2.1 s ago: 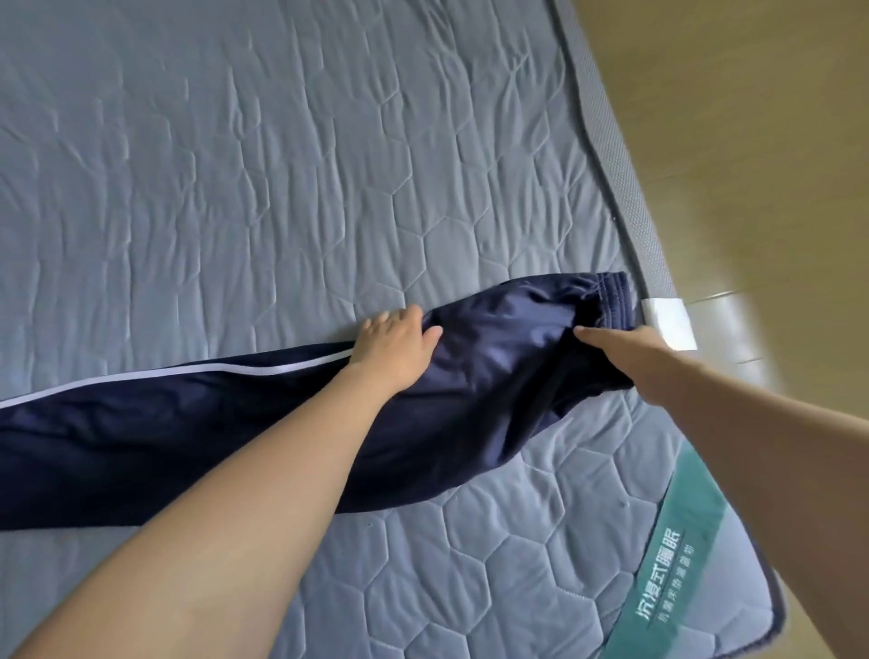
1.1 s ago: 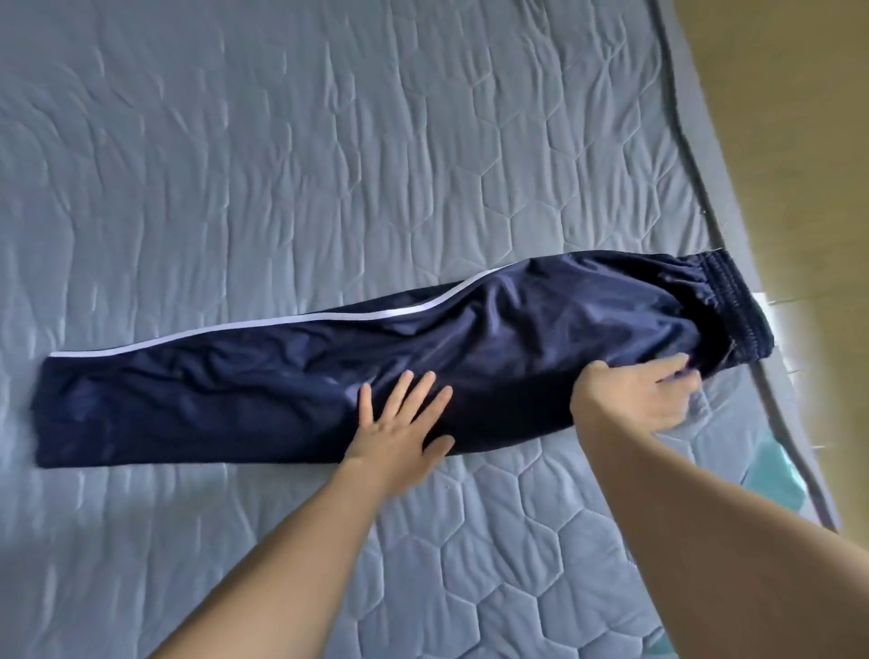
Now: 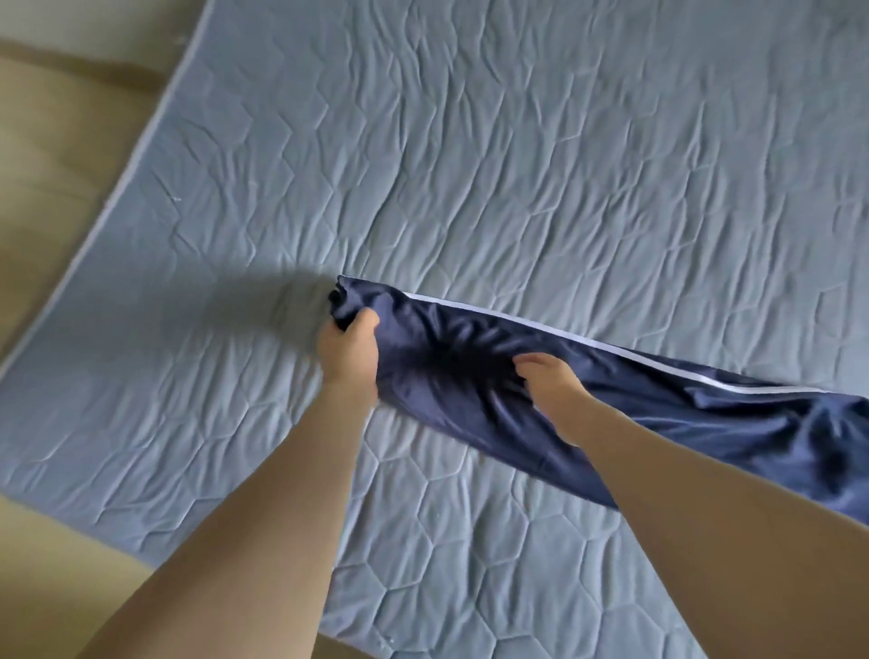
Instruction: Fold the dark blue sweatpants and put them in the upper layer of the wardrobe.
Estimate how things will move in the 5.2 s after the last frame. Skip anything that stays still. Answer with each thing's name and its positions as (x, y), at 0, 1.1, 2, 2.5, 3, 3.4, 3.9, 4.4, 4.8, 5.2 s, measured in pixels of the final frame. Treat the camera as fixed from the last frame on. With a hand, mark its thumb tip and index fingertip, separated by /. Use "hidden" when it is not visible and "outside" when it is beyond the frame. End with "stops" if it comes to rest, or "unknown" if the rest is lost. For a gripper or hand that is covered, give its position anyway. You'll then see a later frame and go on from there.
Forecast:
dark blue sweatpants with white stripes: (665, 421) (841, 497) (826, 483) (838, 491) (836, 494) (835, 491) (828, 486) (866, 502) (852, 492) (861, 496)
left hand: (373, 315)/(370, 306) (688, 386)/(671, 370) (694, 397)/(705, 399) (725, 441)/(726, 433) (702, 434)/(717, 442) (821, 447)/(815, 442) (841, 424)/(803, 417) (727, 406)/(690, 388) (689, 404)/(657, 387) (659, 407)/(651, 380)
right hand: (517, 371)/(504, 367) outside (830, 524)/(831, 537) (801, 528)/(815, 550) (808, 541)/(808, 558) (828, 556)/(806, 541) (824, 545)/(808, 549) (769, 520)/(779, 505) (709, 509)/(692, 476) (698, 514)/(683, 477)

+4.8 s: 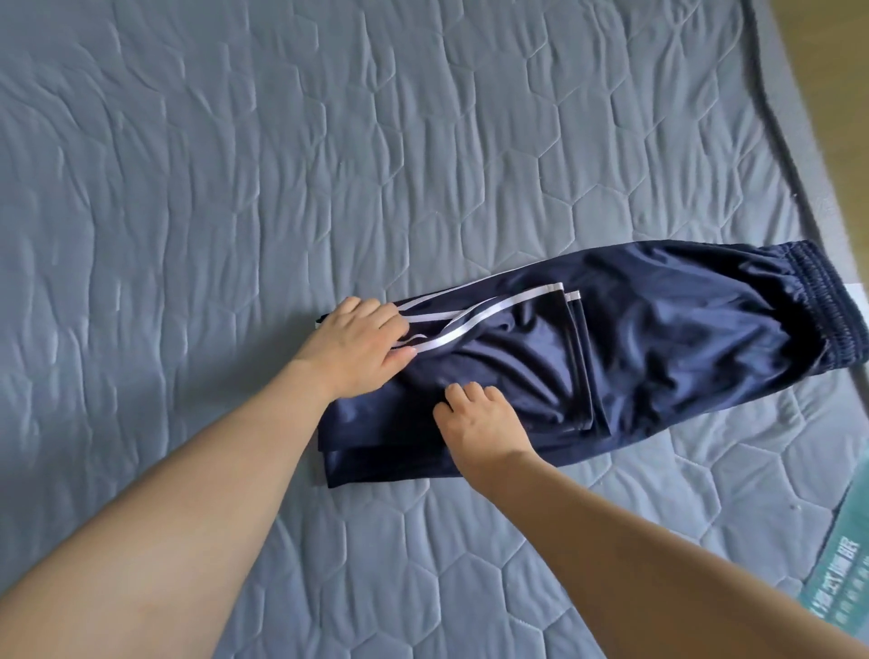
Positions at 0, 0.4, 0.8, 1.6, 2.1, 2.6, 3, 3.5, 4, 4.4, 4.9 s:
dark blue sweatpants with white stripes: (577, 356) (579, 358) (561, 358) (569, 360) (563, 354) (581, 354) (520, 356) (444, 381) (423, 391) (439, 393) (462, 405)
left hand: (408, 346)/(386, 341) (378, 365)/(373, 339) (368, 334)/(365, 332) (440, 342)/(429, 349) (458, 336)/(466, 307) (568, 315)/(558, 295) (519, 157)/(542, 247) (395, 358)/(349, 320) (407, 341)/(388, 279) (507, 253)/(490, 276) (556, 303)/(528, 297)
right hand: (468, 437)/(448, 411) (464, 445)/(445, 414) (410, 424)/(398, 408) (498, 420)/(533, 411) (617, 381)/(657, 372) (807, 286)/(802, 284) (539, 350)/(531, 292) (524, 375)/(580, 344) (512, 440)/(536, 414) (529, 441)/(523, 440) (530, 434)/(538, 441)

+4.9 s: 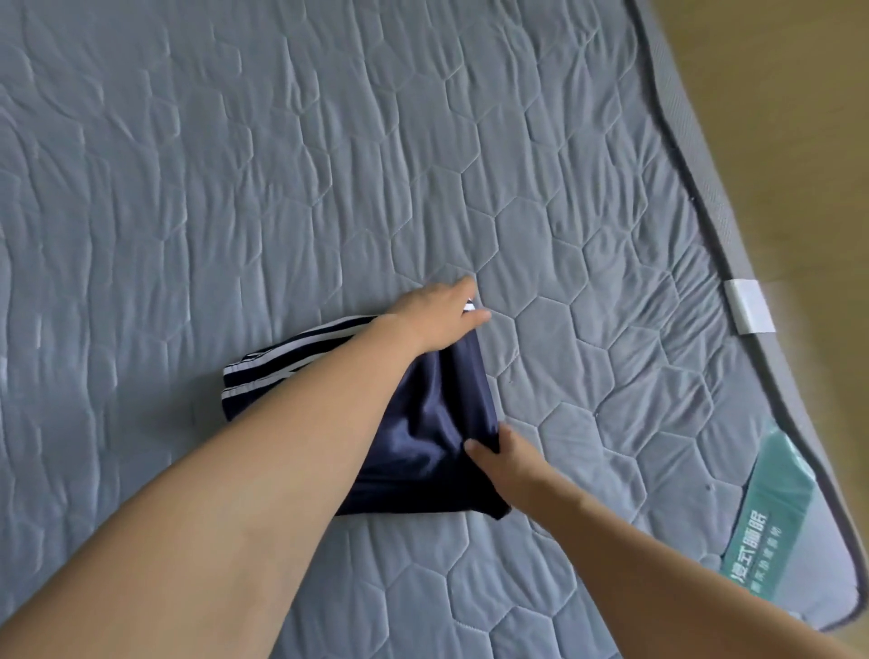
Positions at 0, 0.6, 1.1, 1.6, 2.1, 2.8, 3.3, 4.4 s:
dark blue sweatpants with white stripes: (401, 414) (375, 408) (372, 415) (365, 415) (346, 414) (364, 407) (376, 412) (370, 407)
left hand: (484, 310)/(459, 306) (300, 403)/(251, 371) (335, 314)/(329, 331) (323, 313)/(310, 339) (482, 367)/(431, 386) (463, 390)/(453, 401) (392, 299)/(381, 283) (252, 405)/(248, 432)
right hand: (466, 438)/(477, 443) (447, 311)/(440, 281) (419, 286)/(426, 311) (433, 295)/(437, 310) (463, 298)/(425, 302) (464, 281)/(462, 278) (457, 300)/(443, 291) (436, 474)/(424, 450)

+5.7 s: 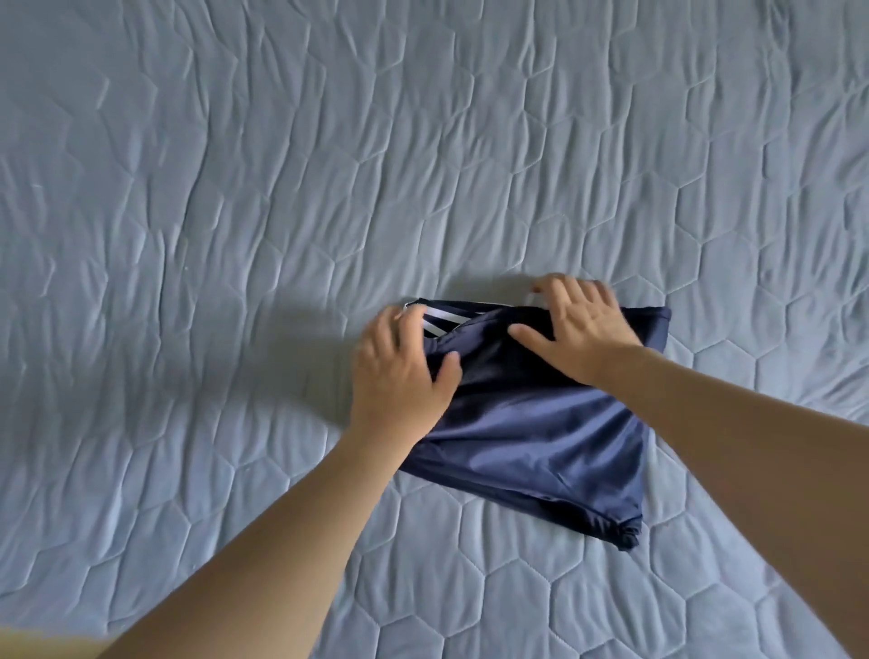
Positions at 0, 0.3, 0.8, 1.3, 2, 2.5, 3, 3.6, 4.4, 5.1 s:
dark blue sweatpants with white stripes: (530, 414) (511, 407) (516, 403) (503, 401) (485, 435) hidden hidden hidden hidden hidden
left hand: (445, 357)/(417, 314) (458, 326)/(434, 312) (488, 329)/(460, 297) (438, 334)/(394, 344) (415, 455)/(387, 415) unknown
right hand: (513, 322)/(541, 288) (577, 327)/(638, 297) (571, 463)/(635, 411) (599, 325)/(608, 327) (553, 381)/(542, 342) unknown

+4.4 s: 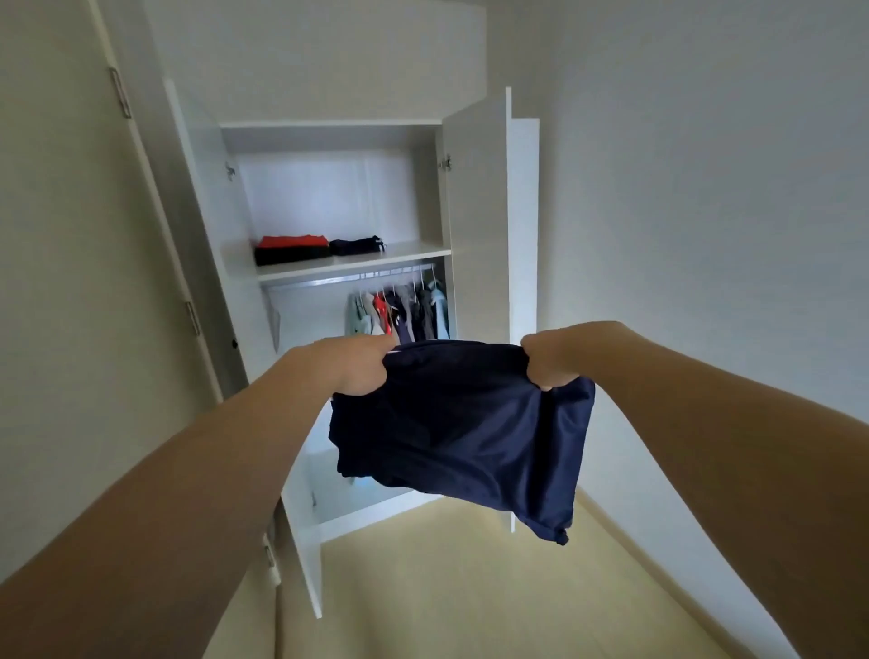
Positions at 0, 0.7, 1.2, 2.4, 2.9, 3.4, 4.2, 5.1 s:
dark blue sweatpants with white stripes: (462, 424) (399, 282) (369, 237) (358, 225) (364, 240) (366, 235) stops
left hand: (374, 366)/(390, 354) (362, 247)/(359, 246) (340, 209)/(338, 210) (345, 210)/(349, 214) (354, 228)/(349, 228) (367, 231)/(367, 231) (373, 230)/(366, 227) (326, 234)/(318, 220)
right hand: (546, 375)/(534, 371) (433, 246)/(432, 250) (393, 211)/(395, 211) (353, 196)/(350, 190) (373, 231)/(371, 235) (386, 236)/(387, 239) (382, 224)/(384, 222) (354, 238)/(353, 227)

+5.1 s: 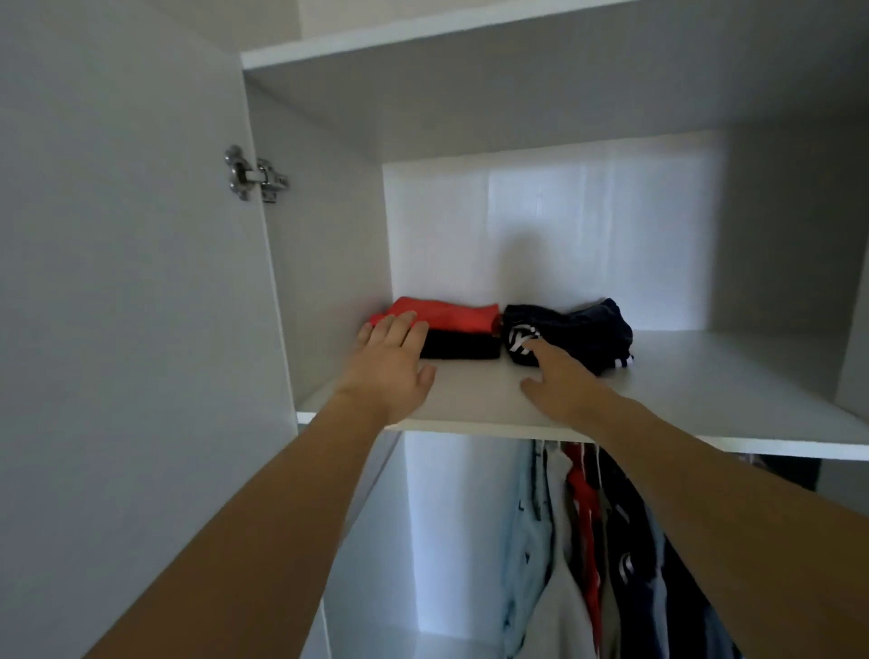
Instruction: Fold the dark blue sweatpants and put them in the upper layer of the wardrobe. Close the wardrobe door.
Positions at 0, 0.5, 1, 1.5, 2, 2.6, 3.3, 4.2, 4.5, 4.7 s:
white wardrobe door with black knob: (136, 340) (136, 340) (57, 451) (197, 482) (405, 403) (431, 329) hidden hidden hidden hidden
left hand: (432, 360)/(421, 313) (51, 543)/outside outside (231, 631)/(196, 643) (542, 438)/(427, 373) (541, 386)/(457, 344) (612, 418)/(544, 350) unknown
right hand: (521, 377)/(524, 337) (297, 489)/(286, 405) (124, 503)/(69, 398) (160, 264)/(168, 252) (510, 280)/(502, 260) (529, 280)/(533, 227) (754, 284)/(759, 205) unknown

